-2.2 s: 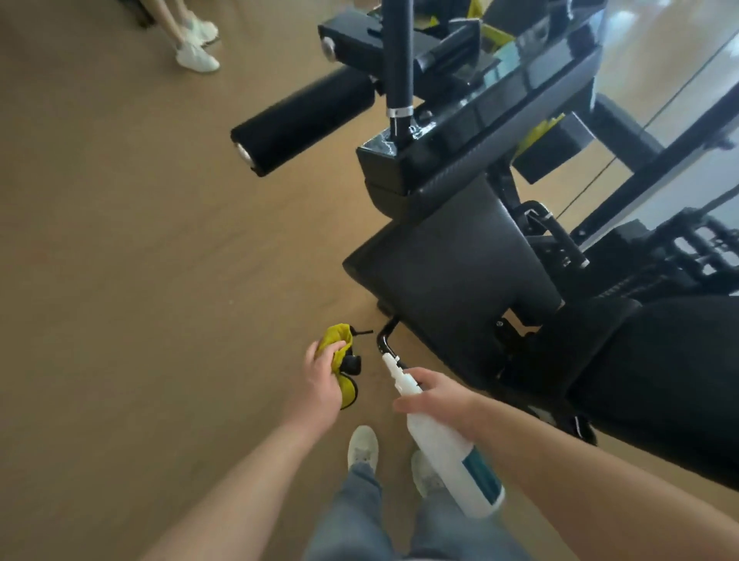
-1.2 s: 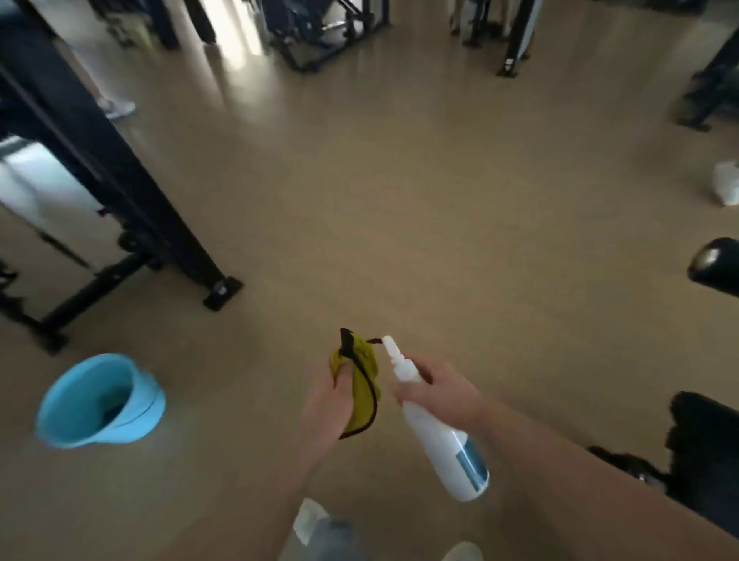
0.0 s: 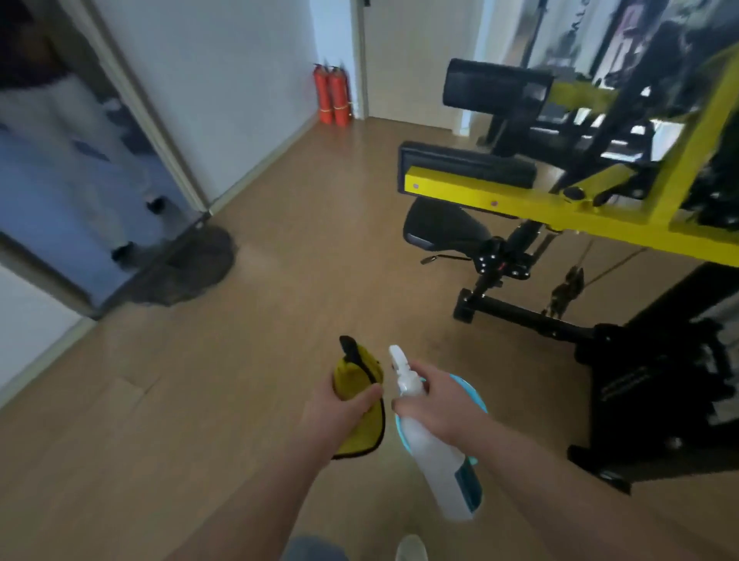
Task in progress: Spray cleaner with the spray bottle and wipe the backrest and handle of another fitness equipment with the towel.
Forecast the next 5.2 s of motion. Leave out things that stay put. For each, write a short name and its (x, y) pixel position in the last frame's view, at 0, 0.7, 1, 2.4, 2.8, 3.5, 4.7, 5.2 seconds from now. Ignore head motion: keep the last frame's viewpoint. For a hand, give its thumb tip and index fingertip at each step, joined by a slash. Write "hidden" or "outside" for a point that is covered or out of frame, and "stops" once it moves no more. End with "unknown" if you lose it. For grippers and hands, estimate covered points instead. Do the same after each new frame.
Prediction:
white spray bottle: (436, 446) (315, 207) (336, 166) (420, 113) (447, 108) (466, 105) (450, 116) (443, 134)
yellow towel with black trim: (359, 399) (278, 192) (312, 153) (433, 103) (462, 107) (491, 92) (479, 111) (474, 121)
left hand: (385, 381)/(362, 377) (291, 188)/(289, 181) (314, 151)/(320, 147) (440, 97)/(451, 103) (476, 103)/(483, 106) (504, 89)/(499, 96) (487, 108)/(502, 103) (486, 115)/(498, 114)
right hand: (395, 404)/(390, 372) (299, 188)/(303, 183) (323, 145)/(331, 139) (435, 107)/(448, 101) (466, 100)/(483, 94) (492, 96)/(496, 99) (472, 106)/(482, 111) (470, 128)/(474, 132)

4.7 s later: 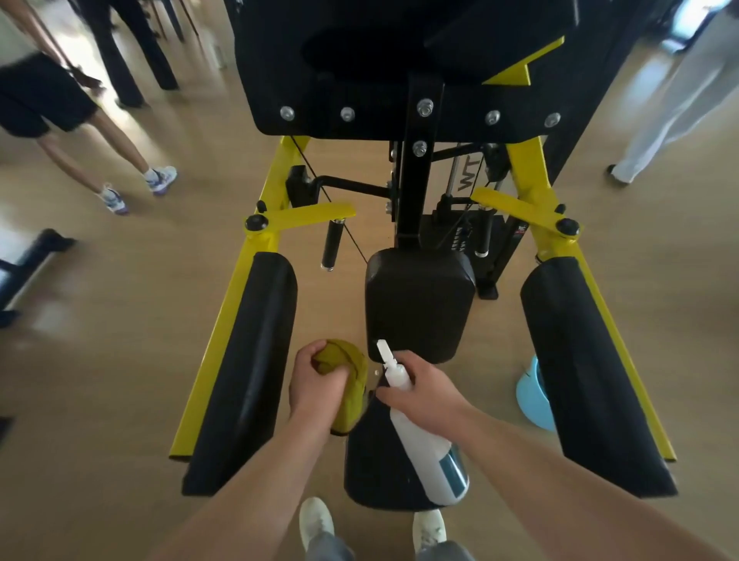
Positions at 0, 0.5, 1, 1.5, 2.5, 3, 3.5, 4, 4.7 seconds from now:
white spray bottle: (423, 431) (458, 437) (432, 456) (459, 451) (429, 406) (464, 407) (439, 400) (470, 384) (491, 374)
yellow towel with black trim: (344, 382) (364, 388) (360, 399) (370, 402) (368, 372) (380, 367) (364, 319) (412, 267) (469, 269)
left hand: (344, 364)/(323, 338) (358, 365)/(346, 343) (345, 378)/(333, 356) (356, 382)/(344, 363) (354, 348)/(341, 332) (367, 341)/(358, 319) (354, 296)/(348, 257) (426, 309)/(429, 243) (485, 303)/(482, 273)
right hand: (378, 389)/(383, 367) (433, 380)/(443, 370) (389, 417)/(395, 394) (430, 399)/(439, 389) (391, 361)/(400, 337) (440, 349)/(457, 352) (404, 346)/(415, 330) (444, 329)/(464, 310) (482, 316)/(500, 302)

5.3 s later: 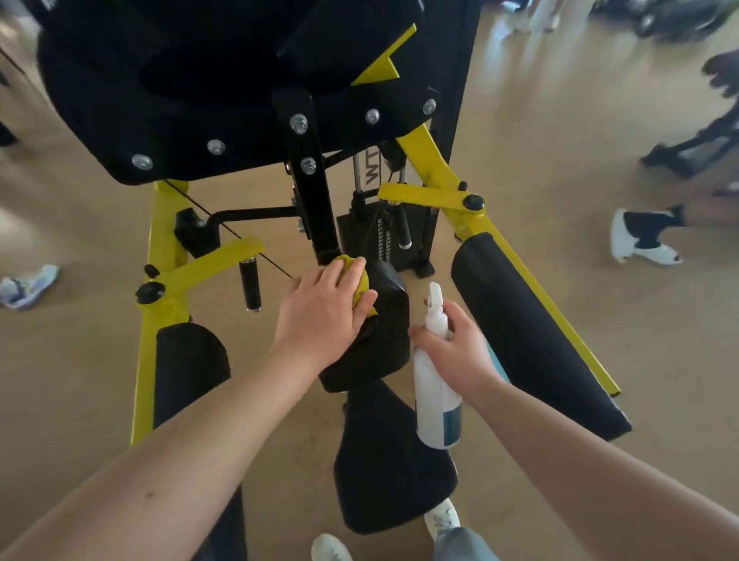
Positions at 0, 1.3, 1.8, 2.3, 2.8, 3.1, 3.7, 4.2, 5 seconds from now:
white spray bottle: (436, 377) (482, 382) (487, 388) (480, 383) (454, 366) (455, 354) (426, 355) (419, 385) (406, 426)
yellow towel with black trim: (353, 287) (408, 312) (406, 331) (419, 296) (368, 282) (406, 273) (311, 301) (315, 301) (298, 306)
left hand: (370, 286)/(354, 256) (386, 331)/(397, 288) (401, 354)/(412, 331) (409, 322)/(412, 289) (394, 302)/(346, 270) (414, 293)/(410, 278) (328, 327)/(296, 286) (339, 307)/(302, 277) (310, 312)/(281, 294)
right hand: (412, 324)/(428, 298) (451, 341)/(461, 309) (456, 349)/(464, 315) (446, 341)/(456, 306) (421, 323)/(430, 293) (420, 310)/(432, 281) (394, 314)/(404, 281) (392, 338)/(410, 301) (369, 381)/(385, 340)

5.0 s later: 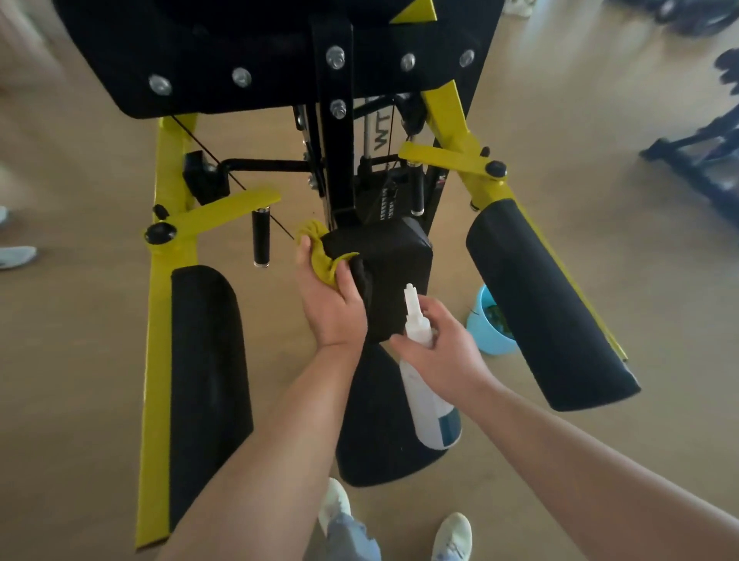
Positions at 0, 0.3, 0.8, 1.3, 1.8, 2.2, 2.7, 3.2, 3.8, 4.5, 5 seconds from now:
white spray bottle: (427, 378) (437, 381) (443, 406) (455, 403) (456, 413) (477, 405) (468, 419) (472, 399) (478, 405) (496, 418) (445, 409)
yellow towel with black trim: (323, 254) (328, 284) (335, 335) (355, 224) (380, 328) (410, 287) (424, 310) (396, 312) (413, 292) (418, 319) (332, 310)
left hand: (337, 260)/(304, 242) (348, 282)/(304, 264) (351, 336)/(328, 332) (378, 258)/(355, 219) (363, 355)/(378, 324) (400, 317)/(409, 272) (402, 334)/(439, 319) (382, 306)/(403, 285) (382, 295)/(439, 261) (398, 330)/(428, 310) (318, 338)/(340, 314)
right hand: (392, 334)/(409, 295) (401, 341)/(417, 303) (410, 366)/(424, 331) (419, 361)/(432, 322) (426, 375)/(436, 340) (448, 364)/(460, 328) (443, 375)/(459, 343) (444, 359)/(460, 322) (450, 362)/(467, 327) (471, 368)/(486, 338) (410, 366)/(409, 341)

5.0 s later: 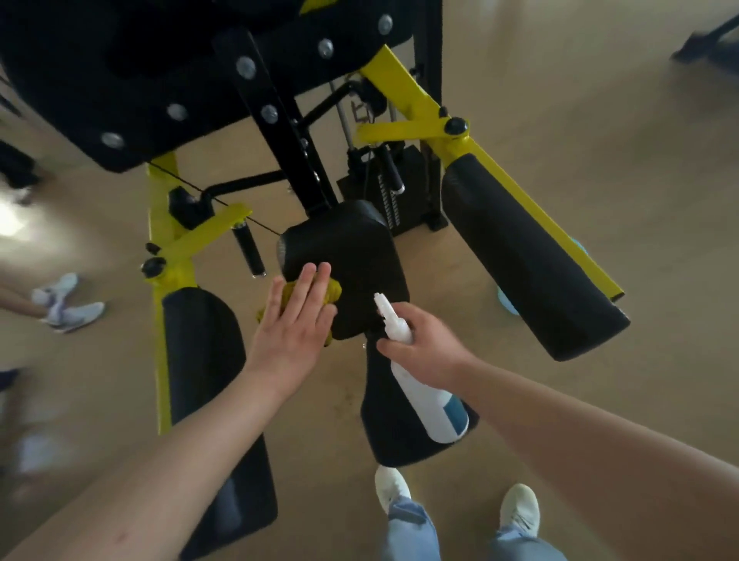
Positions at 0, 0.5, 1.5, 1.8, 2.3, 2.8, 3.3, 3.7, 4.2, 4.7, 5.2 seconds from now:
white spray bottle: (423, 377) (426, 394) (442, 383) (444, 386) (443, 375) (458, 395) (411, 370) (427, 394) (397, 375) (393, 378) (440, 388)
yellow towel with black trim: (306, 303) (299, 323) (376, 279) (396, 308) (396, 261) (401, 305) (376, 271) (393, 323) (333, 252) (372, 292) (415, 343)
left hand: (298, 332)/(313, 305) (302, 347)/(314, 322) (375, 306)/(404, 268) (384, 319)/(420, 302) (384, 285)/(418, 245) (384, 319)/(417, 296) (361, 285)/(383, 252) (379, 333)/(396, 313) (314, 267)/(344, 231) (361, 311)/(391, 284) (413, 361)/(423, 342)
right hand: (380, 342)/(379, 318) (383, 349)/(391, 337) (415, 330)/(425, 321) (423, 332)/(433, 328) (422, 323)/(430, 309) (437, 341)/(448, 330) (389, 319)/(402, 305) (405, 346)/(415, 341) (373, 321)/(381, 306) (371, 327)/(377, 319) (414, 337)/(424, 329)

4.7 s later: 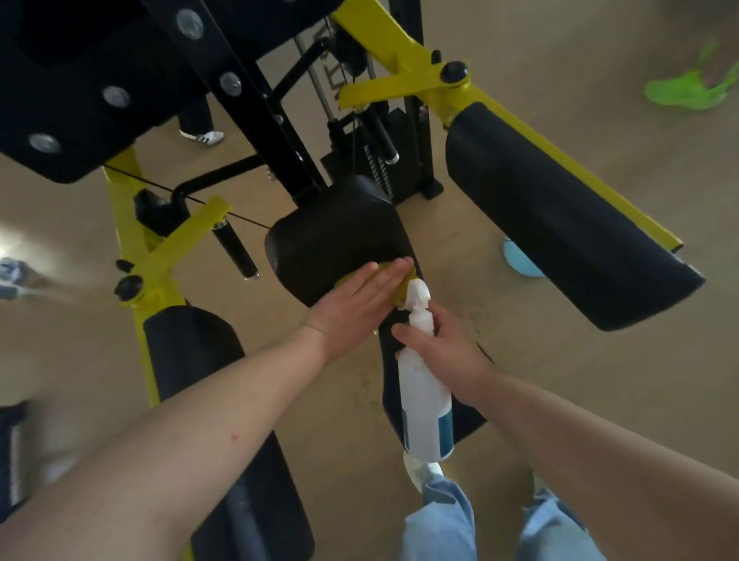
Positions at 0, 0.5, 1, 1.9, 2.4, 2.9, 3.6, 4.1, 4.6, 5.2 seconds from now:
white spray bottle: (424, 379) (480, 384) (482, 386) (474, 377) (486, 389) (475, 387) (505, 368) (489, 363) (500, 365) (438, 376)
yellow towel with black trim: (385, 282) (439, 331) (372, 338) (365, 344) (383, 339) (368, 339) (436, 305) (386, 327) (417, 324) (315, 303)
left hand: (374, 305)/(405, 270) (440, 351)/(447, 328) (355, 339)/(367, 318) (368, 338)/(372, 340) (386, 327)/(384, 341) (381, 335)/(368, 332) (430, 296)/(423, 302) (402, 326)/(390, 312) (429, 325)/(404, 325) (303, 294)/(320, 289)
right hand: (390, 324)/(396, 314) (441, 329)/(452, 319) (439, 330)/(449, 310) (433, 329)/(437, 309) (439, 337)/(445, 312) (432, 335)/(438, 317) (469, 315)/(477, 303) (451, 314)/(458, 293) (458, 313)/(465, 289) (384, 333)/(387, 298)

